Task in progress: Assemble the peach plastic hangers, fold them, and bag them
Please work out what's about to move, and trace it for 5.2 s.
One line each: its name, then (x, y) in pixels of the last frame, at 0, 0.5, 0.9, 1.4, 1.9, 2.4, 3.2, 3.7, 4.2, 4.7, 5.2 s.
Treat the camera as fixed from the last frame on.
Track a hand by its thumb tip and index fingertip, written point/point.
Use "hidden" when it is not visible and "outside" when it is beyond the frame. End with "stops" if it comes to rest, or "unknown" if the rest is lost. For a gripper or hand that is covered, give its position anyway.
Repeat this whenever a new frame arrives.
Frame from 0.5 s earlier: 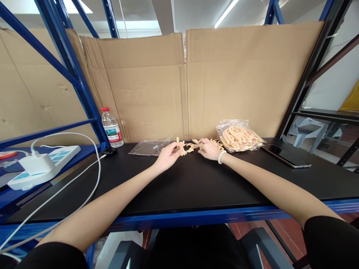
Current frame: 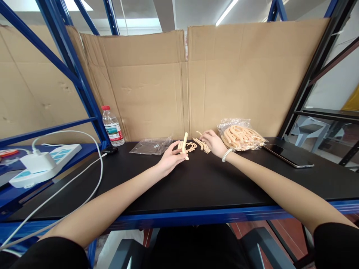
peach plastic hanger arm: (185, 146) (181, 147) (182, 148) (177, 144) (180, 149) (177, 151) (177, 155) (181, 159) (180, 161) (179, 161) (179, 152)
peach plastic hanger hook: (199, 134) (198, 140) (196, 141) (202, 138) (198, 141) (205, 145) (202, 146) (201, 148) (200, 147) (200, 148) (196, 146)
left hand: (187, 155)/(184, 143) (191, 157)/(188, 151) (194, 158)/(191, 152) (191, 153)/(186, 152) (193, 160)/(187, 157) (194, 159)/(185, 159) (196, 160)/(187, 162) (196, 163)/(190, 164) (195, 163)/(187, 167) (195, 164)/(186, 169) (196, 161)/(186, 155)
right hand: (203, 138)/(201, 140) (198, 142)/(196, 145) (200, 147)/(198, 150) (202, 153)/(194, 152) (211, 158)/(193, 153) (208, 147)/(205, 151) (198, 157)/(197, 157) (198, 159)/(198, 158) (195, 160)/(197, 159) (193, 162)/(197, 160) (193, 157)/(196, 162)

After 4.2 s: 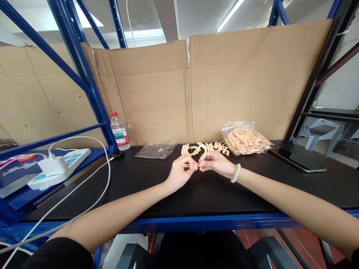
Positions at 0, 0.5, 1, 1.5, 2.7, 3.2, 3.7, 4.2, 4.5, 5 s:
peach plastic hanger arm: (184, 165) (182, 165) (182, 156) (187, 155) (181, 152) stops
peach plastic hanger hook: (204, 151) (203, 152) (199, 150) (196, 153) (189, 149) (188, 147) (190, 149) (190, 151) stops
peach plastic hanger arm: hidden hidden hidden (201, 147) (202, 146) (199, 140) (202, 145) (205, 149) (204, 152) (203, 153)
left hand: (199, 167)/(190, 171) (199, 168)/(189, 172) (199, 165)/(190, 159) (201, 167)/(194, 164) (196, 162)/(193, 158) (196, 159)/(192, 157) (197, 162)/(189, 158) (198, 164)/(189, 158) stops
right hand: (198, 164)/(201, 163) (196, 165)/(201, 164) (196, 161)/(199, 166) (199, 159)/(199, 160) (204, 152)/(202, 155) (208, 143)/(206, 144) (198, 159)/(200, 156) (197, 163)/(198, 160) (196, 165)/(198, 162) (195, 167)/(197, 163)

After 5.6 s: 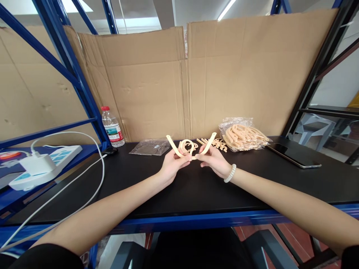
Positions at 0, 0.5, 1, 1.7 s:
peach plastic hanger arm: (176, 150) (176, 153) (181, 164) (182, 165)
peach plastic hanger hook: (189, 143) (196, 142) (195, 150) (197, 155)
peach plastic hanger arm: (208, 147) (208, 152) (213, 163) (217, 164)
left hand: (192, 156)/(183, 155) (176, 151)/(173, 148) (180, 166)/(178, 164) (178, 168)/(179, 168)
right hand: (194, 156)/(200, 152) (209, 154)/(209, 151) (216, 165)/(216, 162) (221, 167)/(220, 165)

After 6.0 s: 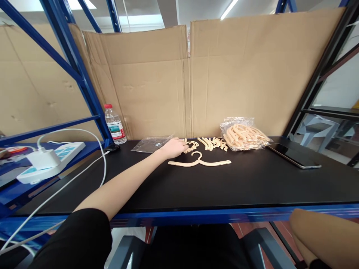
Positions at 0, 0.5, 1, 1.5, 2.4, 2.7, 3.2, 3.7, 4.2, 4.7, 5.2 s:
peach plastic hanger arm: (182, 146) (182, 147) (178, 152) (178, 140) (184, 151) (186, 149) (182, 150) (183, 151) (183, 149) stops
peach plastic hanger hook: hidden hidden (193, 144) (192, 144) (199, 135) (202, 142) (208, 142) (203, 144) (205, 144) (203, 145) (193, 145)
left hand: (181, 150)/(183, 152) (180, 149)/(183, 151) (176, 150)/(181, 151) (179, 142)/(181, 141) (194, 156)/(185, 153) (194, 155)/(182, 140) (195, 156)/(188, 153) (196, 156)/(190, 154) (196, 157)/(189, 154) (195, 153)/(189, 150) (197, 158)/(192, 156)

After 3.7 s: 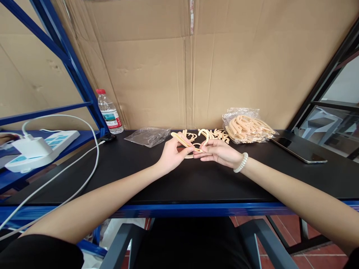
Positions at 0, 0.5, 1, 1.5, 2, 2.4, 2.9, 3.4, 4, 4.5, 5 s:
peach plastic hanger arm: (183, 142) (182, 140) (183, 140) (183, 138) (182, 137) (180, 135) (181, 135) (180, 136) (181, 136) (181, 135) (172, 136)
peach plastic hanger hook: (205, 134) (207, 135) (204, 136) (193, 136) (193, 134) (191, 133) (193, 134) (191, 137) (192, 138) (195, 134) (186, 126)
peach plastic hanger arm: hidden hidden hidden (201, 133) (203, 133) (208, 132) (207, 127) (208, 133) (206, 136) (207, 135) (210, 141)
left hand: (196, 148)/(190, 146) (196, 149)/(189, 145) (195, 144)/(189, 141) (198, 150)/(192, 147) (197, 149)/(190, 146) (195, 146)/(189, 144) (197, 149)/(191, 145) (196, 151)/(188, 146) (198, 153)/(189, 146) (198, 150)/(189, 145) (185, 137)/(177, 136)
right hand: (199, 147)/(201, 149) (199, 148)/(203, 148) (199, 145)/(200, 149) (209, 131)/(207, 133) (207, 141)/(205, 142) (212, 125)/(210, 126) (208, 140)/(210, 128) (200, 150)/(201, 145) (199, 152)/(199, 148) (196, 153)/(199, 146) (209, 142)/(212, 140)

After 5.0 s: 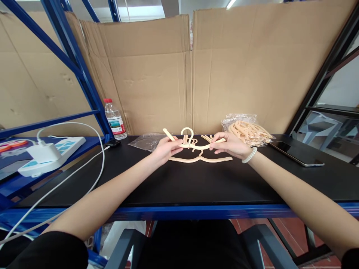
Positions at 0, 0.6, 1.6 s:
peach plastic hanger arm: (174, 140) (186, 160) (186, 155)
peach plastic hanger hook: (188, 132) (200, 145) (200, 146)
peach plastic hanger arm: (210, 145) (219, 158) (216, 155)
left hand: (186, 142)/(179, 141) (184, 163)/(180, 160) (178, 156)/(181, 157)
right hand: (210, 146)/(212, 145) (222, 160)/(226, 157) (219, 159)/(223, 156)

